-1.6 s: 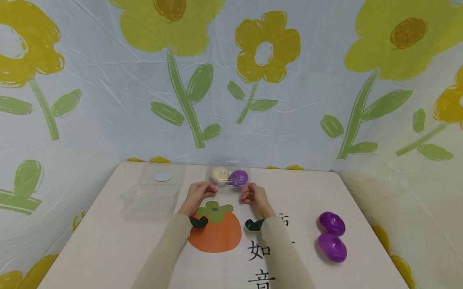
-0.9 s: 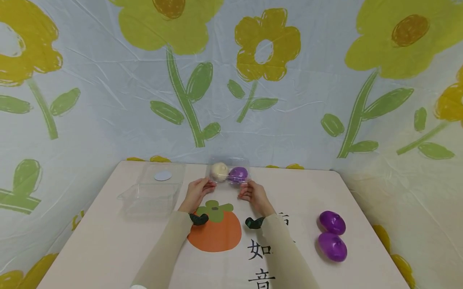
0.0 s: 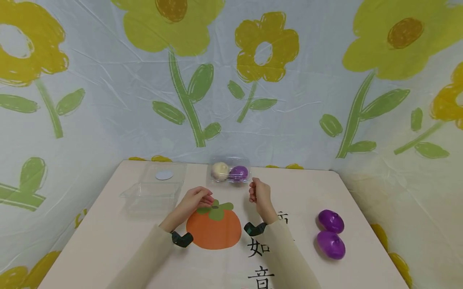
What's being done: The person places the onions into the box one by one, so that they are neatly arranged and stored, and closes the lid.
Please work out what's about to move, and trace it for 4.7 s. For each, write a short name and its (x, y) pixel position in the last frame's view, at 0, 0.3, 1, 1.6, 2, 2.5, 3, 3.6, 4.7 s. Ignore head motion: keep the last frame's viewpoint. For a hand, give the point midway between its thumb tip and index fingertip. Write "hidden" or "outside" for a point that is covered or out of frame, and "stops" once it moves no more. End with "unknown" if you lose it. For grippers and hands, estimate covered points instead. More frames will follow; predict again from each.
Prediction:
clear clamshell box with oval sticker: (155, 189) (155, 189) (155, 189) (155, 189) (154, 191) (153, 196) (154, 209) (164, 226) (206, 231)
left hand: (211, 193) (198, 194) (113, 186) (112, 194) (116, 195) (116, 204) (116, 224) (126, 247) (172, 254)
right hand: (252, 183) (238, 183) (194, 196) (180, 195) (179, 195) (178, 203) (180, 220) (189, 249) (234, 256)

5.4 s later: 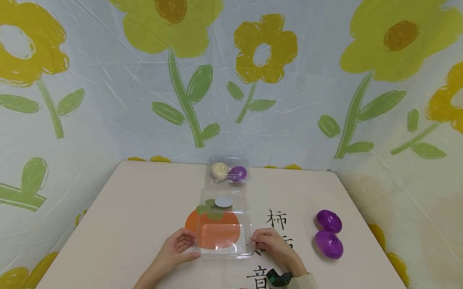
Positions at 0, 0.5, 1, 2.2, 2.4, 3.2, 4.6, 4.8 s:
left hand: (197, 247) (199, 241) (202, 234) stops
right hand: (252, 242) (256, 241) (256, 242) (260, 238) (271, 229) (335, 229) (324, 244) (322, 243)

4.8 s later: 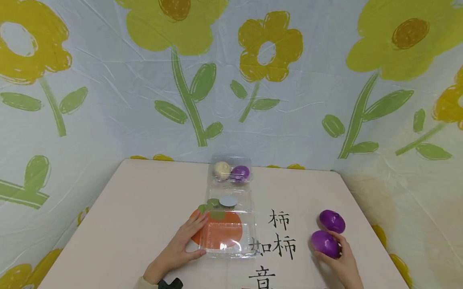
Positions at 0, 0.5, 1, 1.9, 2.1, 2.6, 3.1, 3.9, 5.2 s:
purple onion: (326, 244) (317, 240) (308, 231) (282, 216) (273, 216) (246, 222) (226, 231) (218, 232) (221, 232)
right hand: (325, 244) (317, 239) (307, 231) (279, 218) (270, 218) (243, 225) (223, 234) (215, 233) (274, 200)

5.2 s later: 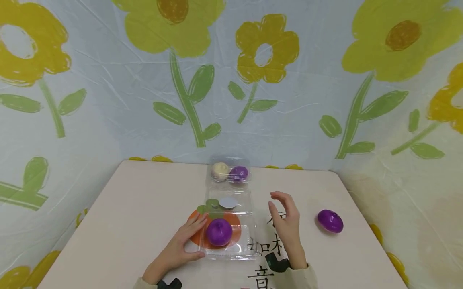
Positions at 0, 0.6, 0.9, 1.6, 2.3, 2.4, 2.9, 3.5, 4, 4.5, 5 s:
darker purple onion: (330, 222) (330, 222) (330, 222) (329, 220) (318, 215) (314, 214) (293, 210) (269, 213) (254, 221) (246, 231) (242, 238)
right hand: (272, 199) (325, 202) (340, 210) (334, 220) (322, 216) (317, 214) (295, 209) (269, 213) (254, 221) (243, 232) (239, 239)

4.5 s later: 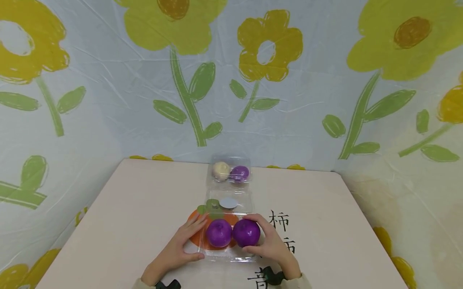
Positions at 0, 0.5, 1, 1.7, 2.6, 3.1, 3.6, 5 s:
darker purple onion: (247, 233) (243, 240) (242, 242) stops
right hand: (244, 234) (239, 240) (241, 237) (247, 231) (253, 219) stops

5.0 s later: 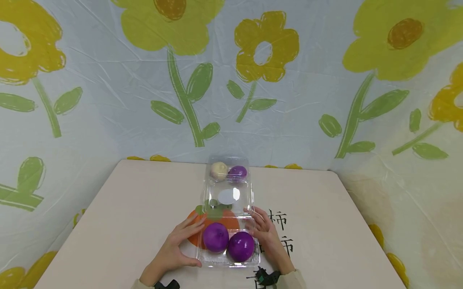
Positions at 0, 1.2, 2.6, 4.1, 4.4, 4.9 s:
clear clamshell box with oval sticker: (229, 226) (229, 230) (229, 239) stops
left hand: (203, 248) (203, 247) (199, 242) (205, 264) stops
right hand: (252, 221) (263, 199) (261, 250) (253, 266) stops

